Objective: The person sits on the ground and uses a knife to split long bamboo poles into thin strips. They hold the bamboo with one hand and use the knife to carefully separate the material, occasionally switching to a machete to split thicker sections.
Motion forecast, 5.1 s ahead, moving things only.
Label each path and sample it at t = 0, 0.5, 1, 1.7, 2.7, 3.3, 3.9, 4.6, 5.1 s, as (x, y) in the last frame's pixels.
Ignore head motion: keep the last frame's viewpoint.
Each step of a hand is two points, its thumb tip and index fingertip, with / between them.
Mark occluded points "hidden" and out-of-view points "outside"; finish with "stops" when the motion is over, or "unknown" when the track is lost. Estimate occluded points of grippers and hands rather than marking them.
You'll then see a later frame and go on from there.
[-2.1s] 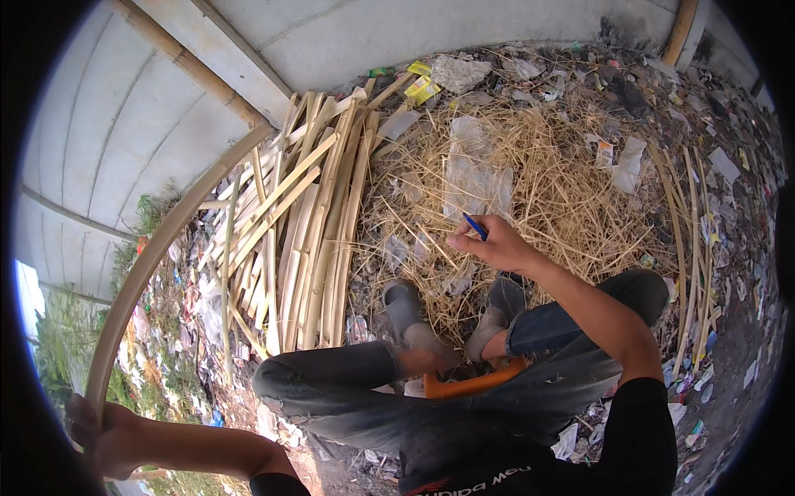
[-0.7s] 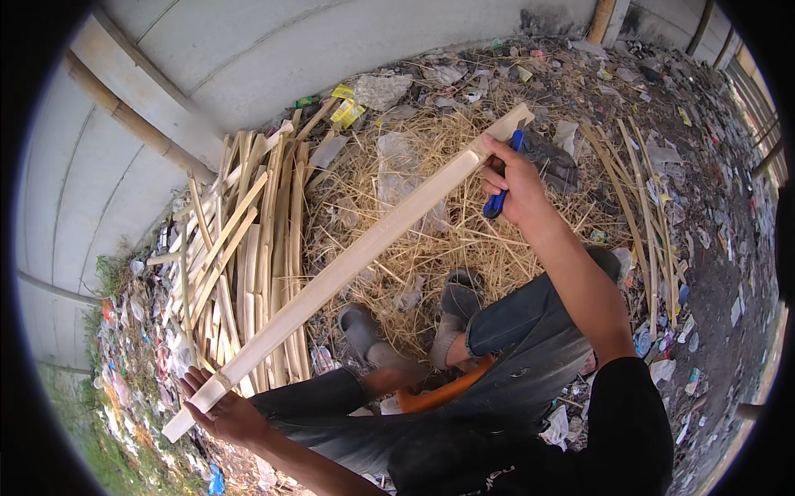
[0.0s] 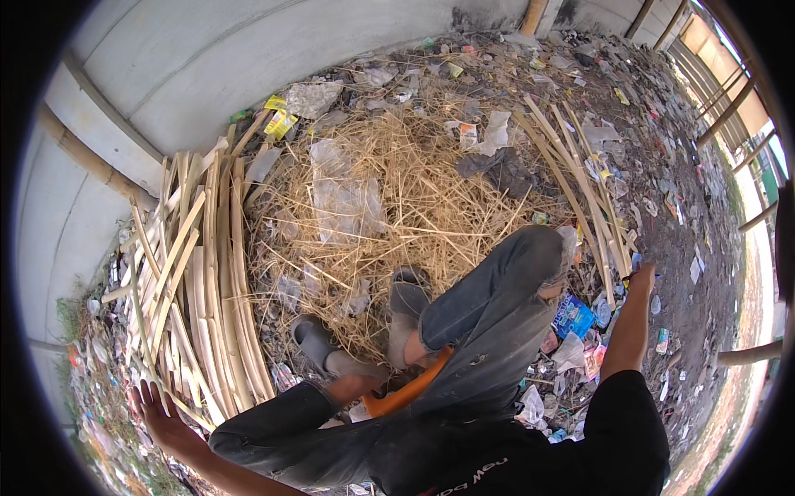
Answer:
bamboo slat: hidden hidden (213, 311) (206, 317) (115, 263) (126, 207) (227, 145) (479, 161) (484, 172)
small blue-handled knife: (636, 262) (586, 161) (441, 206) (442, 209) (439, 207) (441, 217) (436, 205) (453, 209) (454, 209)
left hand: (140, 414)/(131, 388) (182, 292)/(179, 290) (237, 338)/(224, 337) (220, 340)/(201, 342) (103, 265)/(107, 267) (76, 202)/(79, 205) (259, 174)/(238, 162) (452, 197)/(438, 167) (390, 222)/(397, 228)
right hand: (646, 257)/(639, 256) (573, 140)/(568, 136) (432, 215)/(437, 212) (433, 221)/(441, 219) (430, 219)/(437, 214) (441, 227)/(442, 213) (416, 220)/(423, 206) (423, 198)/(420, 202) (436, 189)/(434, 202)

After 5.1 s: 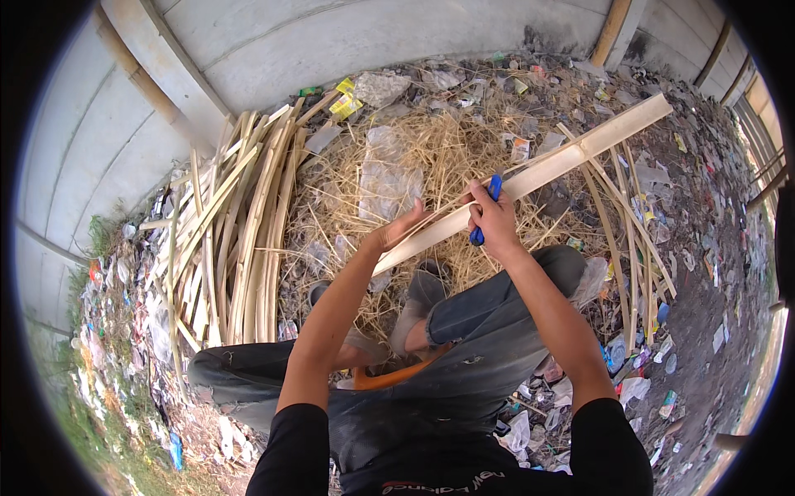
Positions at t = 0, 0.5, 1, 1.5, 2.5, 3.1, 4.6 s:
bamboo slat: (528, 180) (386, 175) (327, 182) (207, 197) (202, 171) (258, 120) (248, 136)
small blue-handled knife: (488, 205) (543, 197) (649, 205) (636, 145) (352, 185) hidden hidden
left hand: (428, 206)/(436, 218) (342, 190)/(331, 190) (256, 201)/(246, 200) (192, 197)/(182, 201) (147, 152)/(171, 135) (172, 76)/(214, 60) (154, 103)/(185, 88)
right hand: (475, 181)/(471, 194) (566, 163)/(565, 173) (649, 202)/(651, 207) (625, 145)/(632, 153) (359, 198)/(362, 169) (518, 212)/(515, 192) (441, 146)/(438, 144)

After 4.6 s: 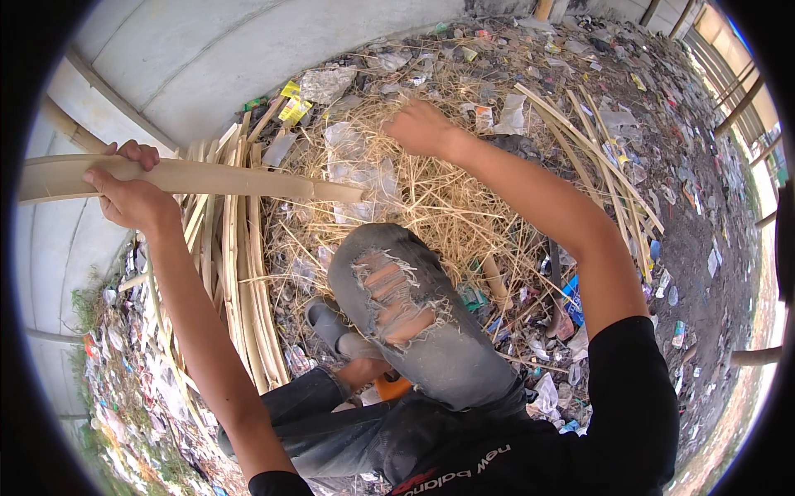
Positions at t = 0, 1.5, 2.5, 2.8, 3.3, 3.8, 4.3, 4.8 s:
bamboo slat: (199, 177) outside (260, 90) (235, 102) (268, 89) (237, 99) (259, 124) (301, 140)
machete: (555, 275) (564, 246) (379, 211) (357, 78) (359, 182) (377, 227) (371, 152) (426, 112)
left hand: (89, 172)/(118, 143) outside outside/(231, 8) (168, 24)/(201, 29) outside (166, 24)/(194, 27) (171, 19)/(185, 28) outside/(221, 5)
right hand: (405, 133)/(401, 132) (573, 261)/(581, 252) (393, 231)/(384, 227) (408, 120)/(391, 102) (393, 208)/(386, 216) (393, 247)/(389, 254) (397, 230)/(379, 237) (407, 219)/(391, 232)

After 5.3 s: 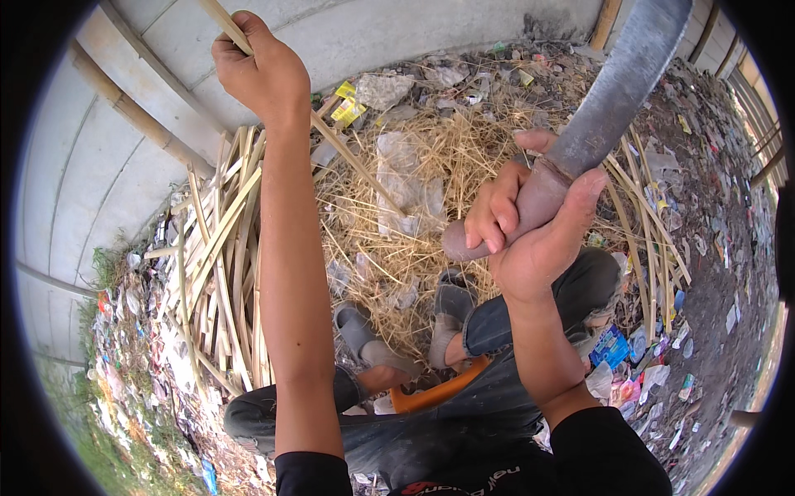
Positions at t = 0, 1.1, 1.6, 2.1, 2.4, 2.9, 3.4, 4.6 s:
bamboo slat: (311, 117) (313, 111) (323, 105) (316, 111) (324, 113) (319, 127) (332, 119) (321, 99)
machete: (596, 124) (546, 121) (516, 143) (472, 151) (405, 247) (476, 169) (535, 158) (424, 192)
left hand: (242, 15)/(258, 35) (251, 13)/(269, 37) (266, 1)/(280, 26) (262, 11)/(276, 33) (270, 9)/(279, 36) (222, 23)/(243, 49) outside/(263, 39) outside/(258, 30)
right hand: (585, 179)/(505, 158) (549, 180)/(492, 189) (525, 198)/(486, 217) (486, 204)/(453, 225) (433, 274)/(423, 287) (446, 261)/(424, 270) (476, 244)/(444, 249) (442, 257)/(422, 271)

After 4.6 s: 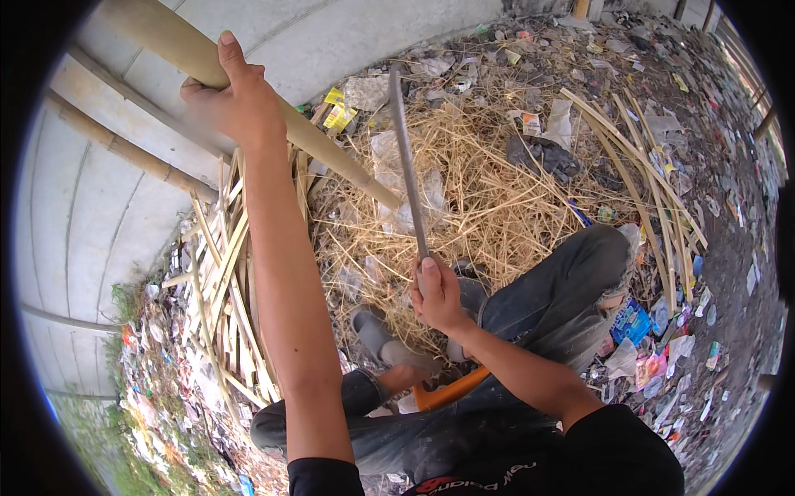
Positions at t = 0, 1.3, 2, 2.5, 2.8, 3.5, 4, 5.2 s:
bamboo slat: (288, 122) (250, 138) (255, 128) (259, 128) (251, 133) (257, 134) (240, 147) (276, 105)
machete: (411, 192) (399, 206) (420, 181) (415, 190) (401, 205) (401, 217) (414, 249) (404, 221)
left hand: (233, 35)/(215, 68) (197, 75)/(190, 101) (198, 74)/(200, 90) (202, 70)/(203, 88) (200, 71)/(200, 101) (197, 77)/(197, 99) (184, 98)/(187, 122) (207, 35)/(258, 54)
right hand: (437, 256)/(421, 272) (419, 237)/(414, 260) (433, 264)/(426, 276) (424, 262)/(417, 275) (416, 252)/(411, 271) (414, 272)/(415, 283) (420, 275)/(416, 295) (433, 247)/(425, 276)

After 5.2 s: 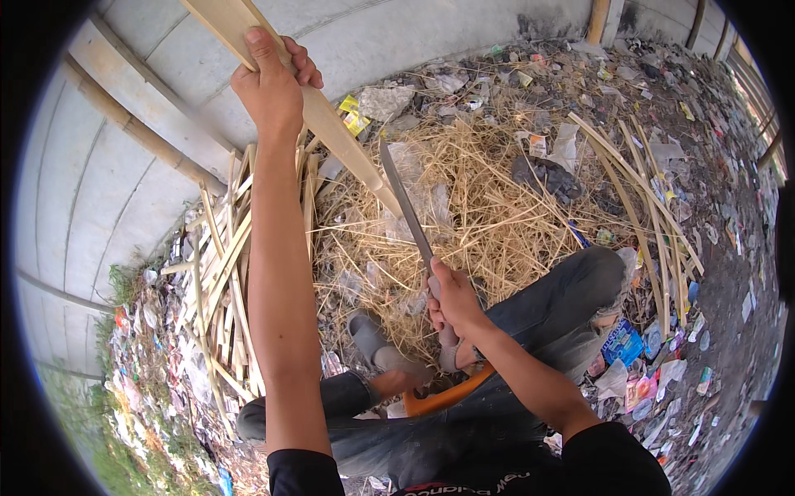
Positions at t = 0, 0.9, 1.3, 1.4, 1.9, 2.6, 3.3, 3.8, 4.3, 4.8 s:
bamboo slat: (308, 102) (300, 113) (284, 122) (287, 121) (291, 114) (294, 114) (311, 110) (277, 135) stops
machete: (414, 226) (510, 164) (466, 151) (466, 131) (383, 143) (430, 93) (463, 169) (505, 173) (454, 168) (392, 185)
left hand: (252, 26)/(295, 51) (233, 39)/(272, 58) (212, 57)/(253, 71) (213, 56)/(254, 69) (224, 50)/(270, 67) (227, 49)/(272, 66) (241, 35)/(285, 57) (196, 76)/(241, 85) stops
right hand: (439, 253)/(428, 281) (459, 247)/(434, 252) (458, 203)/(450, 222) (432, 183)/(437, 191) (393, 206)/(404, 195) (416, 156)/(429, 147) (443, 252)/(428, 279) (456, 234)/(427, 257) (425, 241)/(405, 265) (400, 258)/(398, 284)

